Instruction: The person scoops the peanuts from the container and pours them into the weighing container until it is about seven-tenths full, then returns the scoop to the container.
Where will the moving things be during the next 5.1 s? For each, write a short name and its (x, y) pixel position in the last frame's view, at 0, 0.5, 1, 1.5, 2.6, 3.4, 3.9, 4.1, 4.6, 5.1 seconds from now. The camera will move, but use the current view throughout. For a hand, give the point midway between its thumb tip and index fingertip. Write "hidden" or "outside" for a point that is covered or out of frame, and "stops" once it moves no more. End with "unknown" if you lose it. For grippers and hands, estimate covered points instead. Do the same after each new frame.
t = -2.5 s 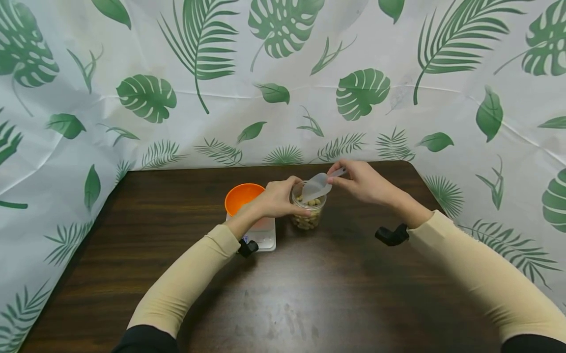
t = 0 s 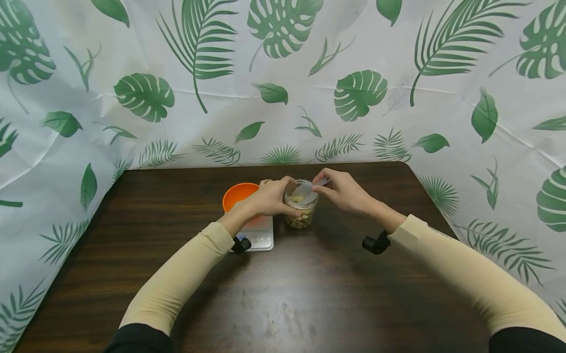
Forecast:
scoopful of peanuts: (297, 199) (295, 197) (295, 194) (295, 193) (295, 197) (296, 190) (296, 189) stops
right hand: (322, 186) (321, 186) (324, 183) (324, 182) (323, 187) (328, 181) (331, 181) (333, 181) (335, 182) (338, 182)

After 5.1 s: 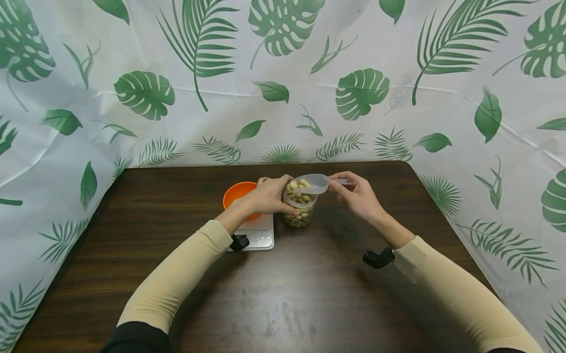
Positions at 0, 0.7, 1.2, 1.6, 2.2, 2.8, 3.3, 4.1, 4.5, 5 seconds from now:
translucent plastic scoop: (316, 183) (317, 180) (306, 175) (295, 176) (279, 177) (269, 185) (270, 185) (286, 181) (298, 176) (307, 174)
scoopful of peanuts: (299, 184) (300, 181) (286, 176) (275, 179) (261, 182) (253, 193) (248, 207) stops
left hand: (307, 197) (304, 194) (284, 189) (266, 190) (251, 198) (251, 200) (251, 200) (251, 199) (257, 195) (269, 185)
right hand: (339, 181) (342, 178) (330, 171) (316, 172) (299, 174) (289, 180) (291, 180) (307, 176) (322, 170) (330, 168)

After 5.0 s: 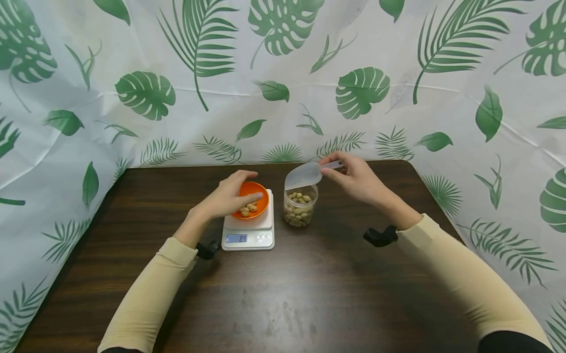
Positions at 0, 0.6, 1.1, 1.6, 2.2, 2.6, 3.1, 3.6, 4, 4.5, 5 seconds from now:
translucent plastic scoop: (307, 174) (311, 183) (307, 187) (305, 189) stops
left hand: (269, 185) (289, 192) (300, 198) stops
right hand: (330, 168) (330, 177) (321, 181) (318, 184) (317, 184) (312, 186) (312, 185) (314, 182) (311, 187) (317, 183) (318, 184)

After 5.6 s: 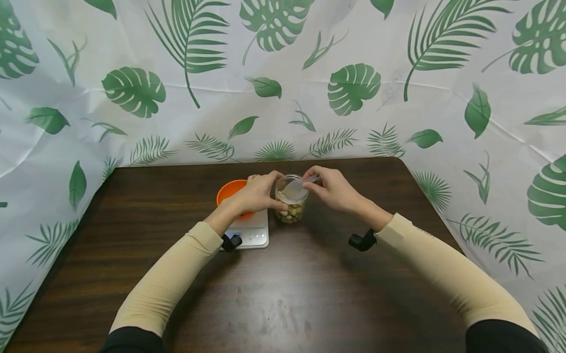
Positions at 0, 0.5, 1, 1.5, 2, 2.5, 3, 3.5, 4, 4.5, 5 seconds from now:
right hand: (313, 183) (313, 182) (312, 182) (313, 182) (315, 180) (313, 182) (316, 176) (321, 174) (321, 175) (314, 182) (320, 177)

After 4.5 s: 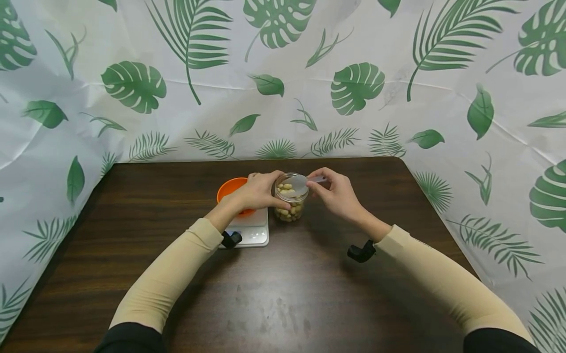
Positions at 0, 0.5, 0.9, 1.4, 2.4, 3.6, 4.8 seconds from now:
translucent plastic scoop: (299, 183) (301, 180) (304, 179) (307, 178) (303, 173) (271, 176) (276, 175)
scoopful of peanuts: (285, 187) (285, 184) (287, 182) (288, 179) (284, 173) (253, 181) (236, 198)
left hand: (299, 191) (297, 191) (297, 191) (297, 191) (278, 186) (246, 196) (246, 196)
right hand: (316, 181) (322, 177) (327, 176) (331, 176) (329, 171) (291, 172) (298, 171)

